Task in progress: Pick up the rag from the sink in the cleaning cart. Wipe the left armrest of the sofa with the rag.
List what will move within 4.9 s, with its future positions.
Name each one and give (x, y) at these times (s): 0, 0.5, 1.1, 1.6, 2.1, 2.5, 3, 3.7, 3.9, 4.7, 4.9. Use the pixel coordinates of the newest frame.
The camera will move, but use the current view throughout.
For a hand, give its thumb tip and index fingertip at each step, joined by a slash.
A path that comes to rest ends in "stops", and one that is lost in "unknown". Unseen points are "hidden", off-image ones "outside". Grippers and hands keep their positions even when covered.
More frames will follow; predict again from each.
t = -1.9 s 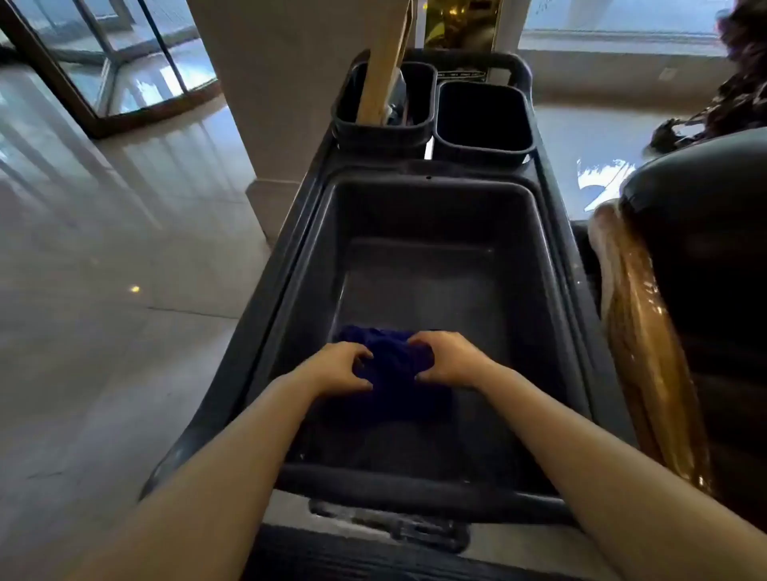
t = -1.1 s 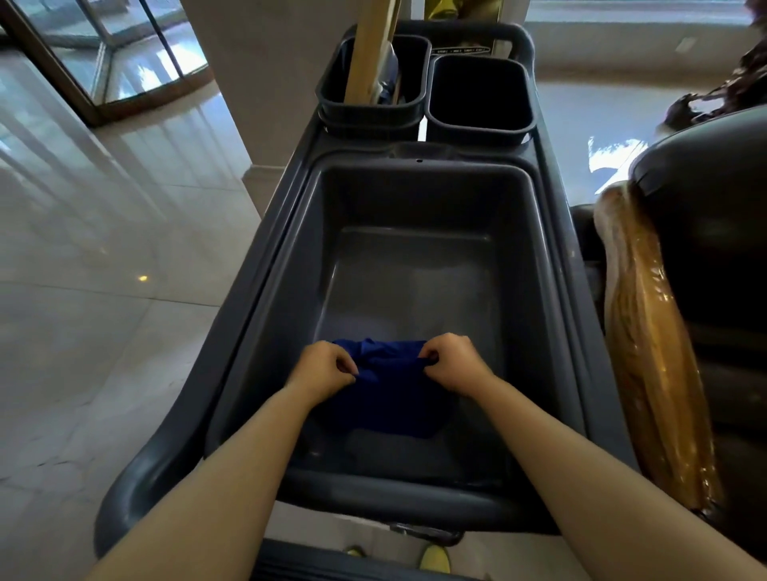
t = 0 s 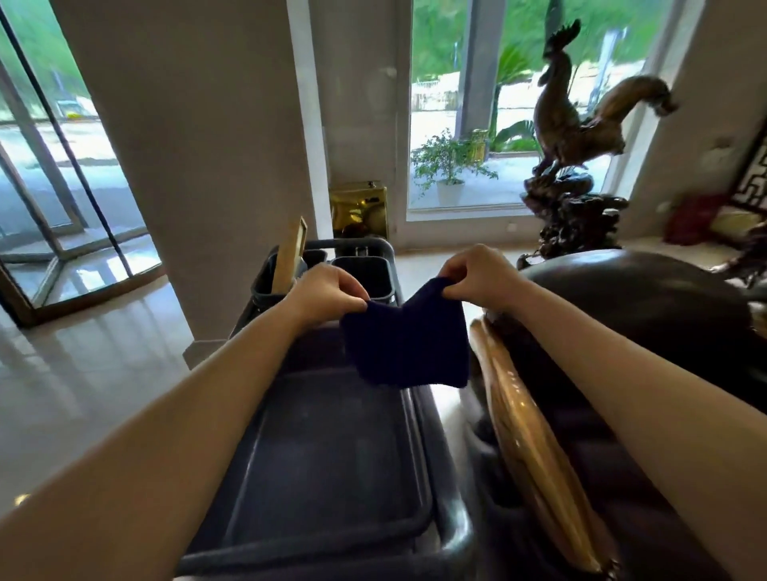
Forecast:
blue rag: (407, 343) (609, 369) (627, 413) (562, 425) (537, 424) (533, 422) (525, 402) (504, 367) stops
left hand: (367, 307)/(375, 306) (559, 311)/(560, 310) (581, 384)/(589, 383) (534, 403)/(539, 404) (507, 386)/(501, 376) (528, 419)/(514, 404) (521, 398)/(507, 383) (497, 358)/(488, 345) (491, 349)/(484, 339) (495, 361)/(489, 352) (494, 360)/(488, 353)
right hand: (450, 294)/(439, 293) (638, 305)/(636, 303) (639, 378)/(636, 374) (571, 402)/(569, 398) (538, 391)/(532, 378) (533, 416)/(534, 396) (522, 395)/(523, 377) (501, 355)/(503, 339) (497, 345)/(498, 333) (510, 357)/(506, 344) (510, 357)/(507, 345)

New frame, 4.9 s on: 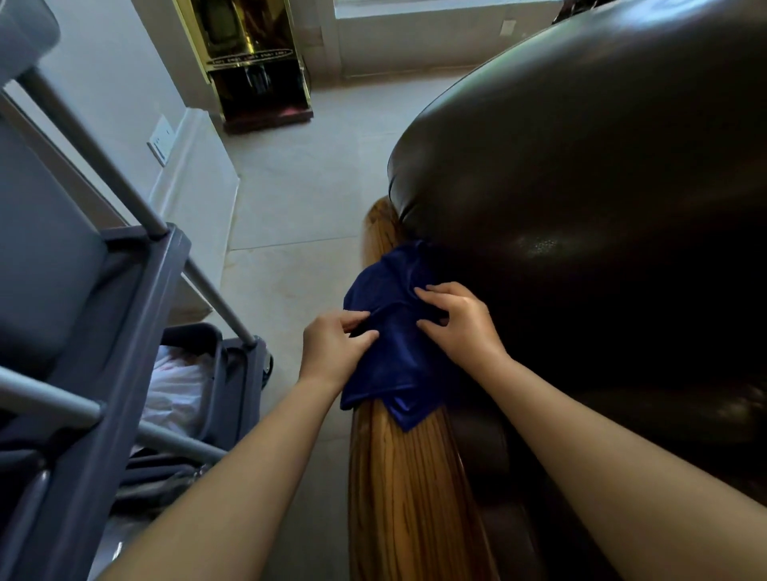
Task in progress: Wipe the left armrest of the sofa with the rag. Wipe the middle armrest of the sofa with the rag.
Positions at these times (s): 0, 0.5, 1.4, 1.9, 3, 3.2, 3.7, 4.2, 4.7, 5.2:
blue rag: (397, 333) (426, 338) hidden hidden hidden hidden outside outside outside outside
left hand: (374, 330)/(365, 308) (375, 295)/(383, 291) unknown
right hand: (419, 320)/(417, 285) (455, 300)/(447, 282) unknown

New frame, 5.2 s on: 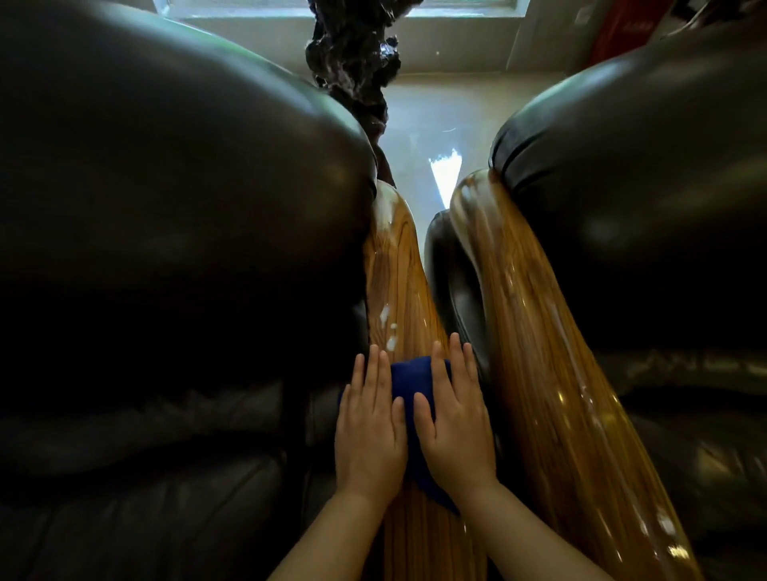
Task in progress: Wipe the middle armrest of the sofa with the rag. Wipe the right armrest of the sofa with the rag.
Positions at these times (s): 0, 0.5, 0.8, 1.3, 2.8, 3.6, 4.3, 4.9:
blue rag: (410, 413) (403, 311) (398, 276) (399, 273) (426, 295) hidden hidden hidden
left hand: (397, 398)/(379, 352) (389, 290)/(378, 260) (384, 258)/(372, 227) (385, 255)/(365, 224) (388, 272)/(399, 272) unknown
right hand: (416, 388)/(439, 340) (404, 284)/(426, 248) (399, 251)/(417, 218) (399, 247)/(414, 215) (441, 261)/(433, 266) unknown

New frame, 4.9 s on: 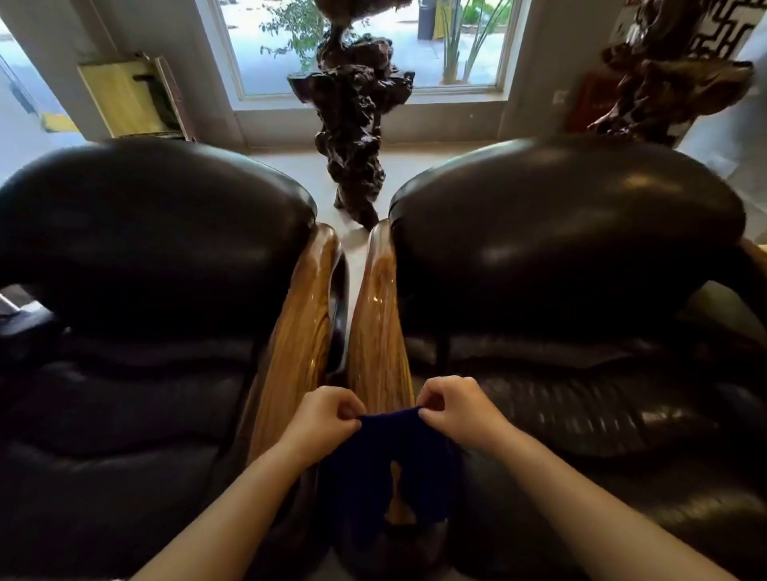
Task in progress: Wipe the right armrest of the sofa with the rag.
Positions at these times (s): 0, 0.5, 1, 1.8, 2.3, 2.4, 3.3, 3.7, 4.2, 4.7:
blue rag: (395, 461) (387, 407) (386, 414) (385, 406) (379, 371) (379, 368) (378, 332) (378, 302) (380, 279) (382, 273)
left hand: (361, 419)/(370, 413) (368, 351)/(374, 343) (377, 408)/(365, 381) (378, 395)/(362, 371) (373, 363)/(365, 338) (375, 360)/(369, 334) (375, 330)/(371, 307) (379, 294)/(375, 274) (379, 271)/(378, 256) (372, 259)/(368, 243)
right hand: (417, 410)/(414, 411) (404, 345)/(401, 340) (395, 403)/(408, 376) (390, 391)/(401, 366) (384, 357)/(390, 338) (383, 356)/(389, 336) (383, 321)/(392, 301) (381, 288)/(387, 271) (384, 265)/(388, 253) (388, 256)/(391, 243)

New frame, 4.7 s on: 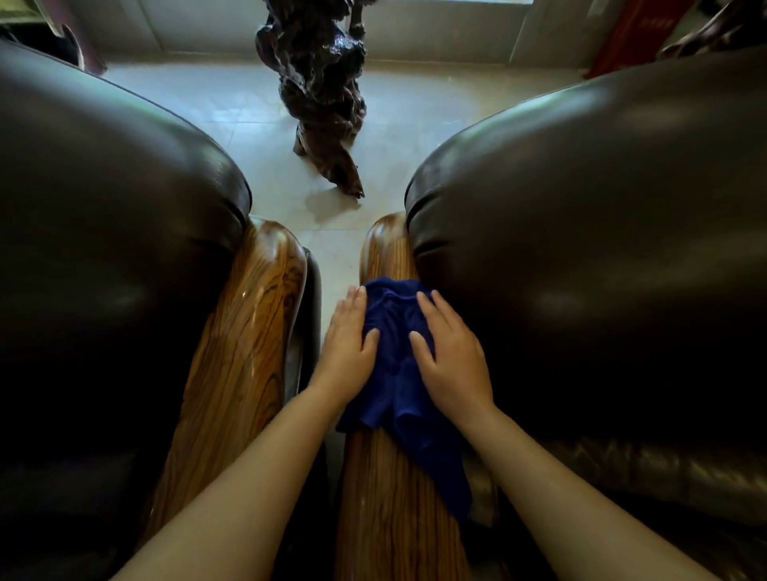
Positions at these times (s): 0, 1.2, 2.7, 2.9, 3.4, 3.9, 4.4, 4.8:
blue rag: (398, 365) (538, 473) hidden hidden hidden hidden outside outside
left hand: (375, 325)/(362, 282) (430, 387)/(445, 366) unknown
right hand: (413, 330)/(419, 291) (610, 431)/(595, 394) unknown

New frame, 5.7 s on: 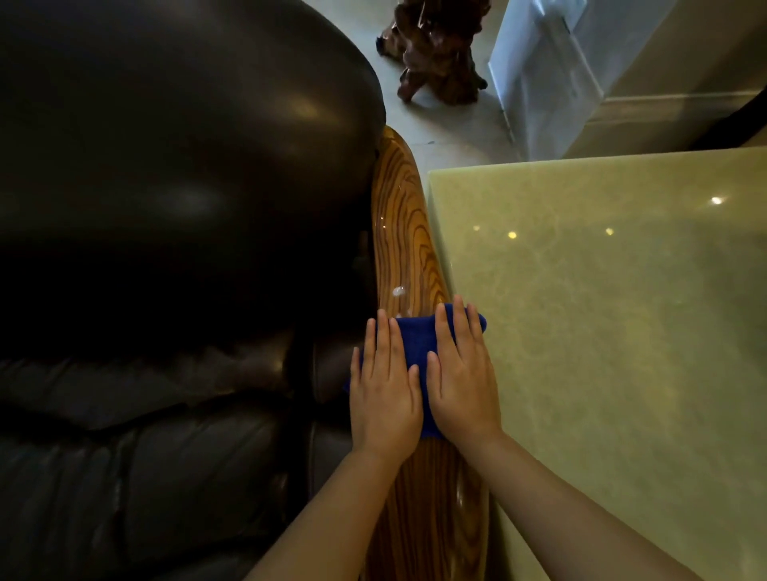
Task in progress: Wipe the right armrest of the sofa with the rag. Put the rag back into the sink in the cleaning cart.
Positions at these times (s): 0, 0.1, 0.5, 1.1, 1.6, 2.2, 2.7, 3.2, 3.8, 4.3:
blue rag: (419, 369) (419, 351) (415, 297) (411, 250) (416, 236) (415, 239) (425, 300) (429, 263) hidden hidden
left hand: (409, 364)/(387, 318) (408, 343)/(387, 300) (407, 284)/(387, 241) (405, 233)/(388, 195) (403, 210)/(386, 170) (399, 221)/(404, 193) (393, 278)/(402, 275) (357, 232)/(369, 225) unknown
right hand: (432, 348)/(445, 303) (429, 330)/(442, 287) (423, 271)/(432, 234) (418, 224)/(425, 190) (435, 204)/(453, 181) (438, 237)/(441, 209) (456, 274)/(443, 256) (490, 216)/(466, 193) unknown

